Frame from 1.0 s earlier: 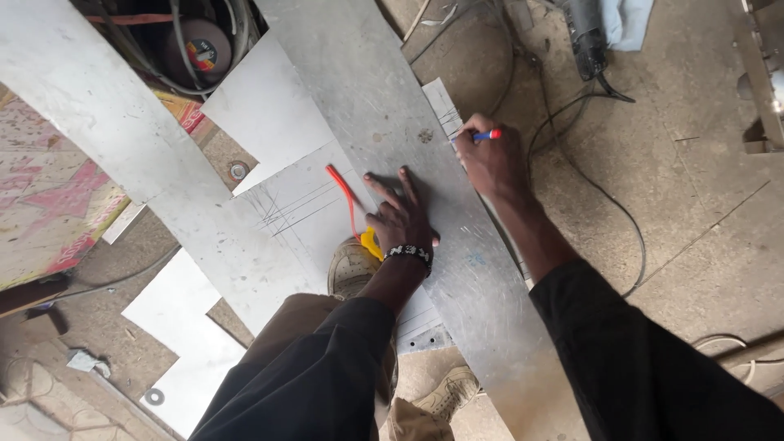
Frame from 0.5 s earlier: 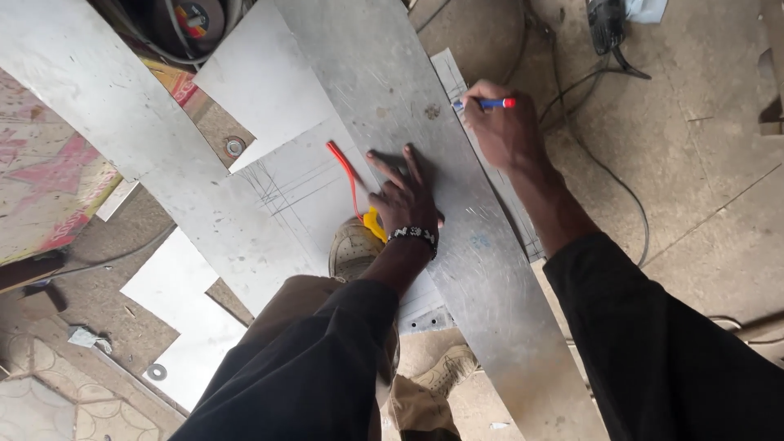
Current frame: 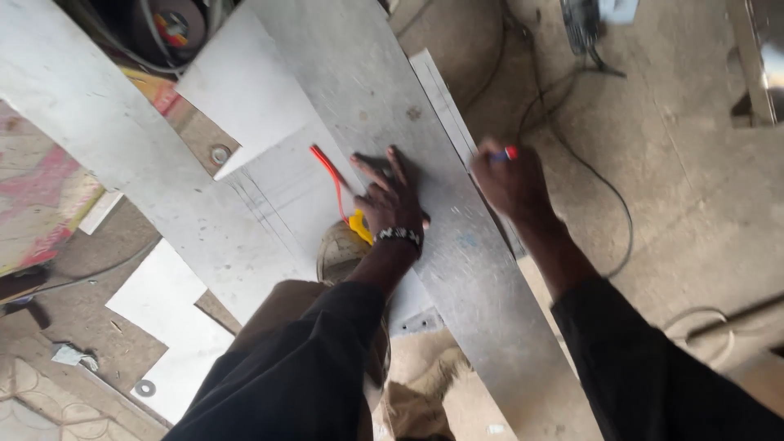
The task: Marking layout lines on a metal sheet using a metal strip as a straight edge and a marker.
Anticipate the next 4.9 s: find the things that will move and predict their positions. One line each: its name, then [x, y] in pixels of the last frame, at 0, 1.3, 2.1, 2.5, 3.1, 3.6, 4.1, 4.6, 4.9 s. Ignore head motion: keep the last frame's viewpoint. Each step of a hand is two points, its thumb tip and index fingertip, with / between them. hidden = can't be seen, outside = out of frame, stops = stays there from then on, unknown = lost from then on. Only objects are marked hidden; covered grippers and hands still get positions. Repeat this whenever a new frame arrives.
long metal strip: [435, 208] [450, 252] [676, 328] [626, 348] [574, 336] stops
blue pencil with red end: [501, 156] [562, 350] outside outside outside outside outside outside outside
yellow tape measure: [360, 225] [368, 240] [449, 290] [471, 324] outside outside [773, 386] outside outside
left hand: [428, 229]/[394, 153] [440, 222]/[393, 177] [445, 249]/[440, 254] [482, 287]/[477, 291] [707, 418]/[682, 410] [726, 387]/[710, 398] outside unknown
right hand: [482, 156]/[481, 167] [539, 330]/[536, 344] outside outside outside outside outside outside outside

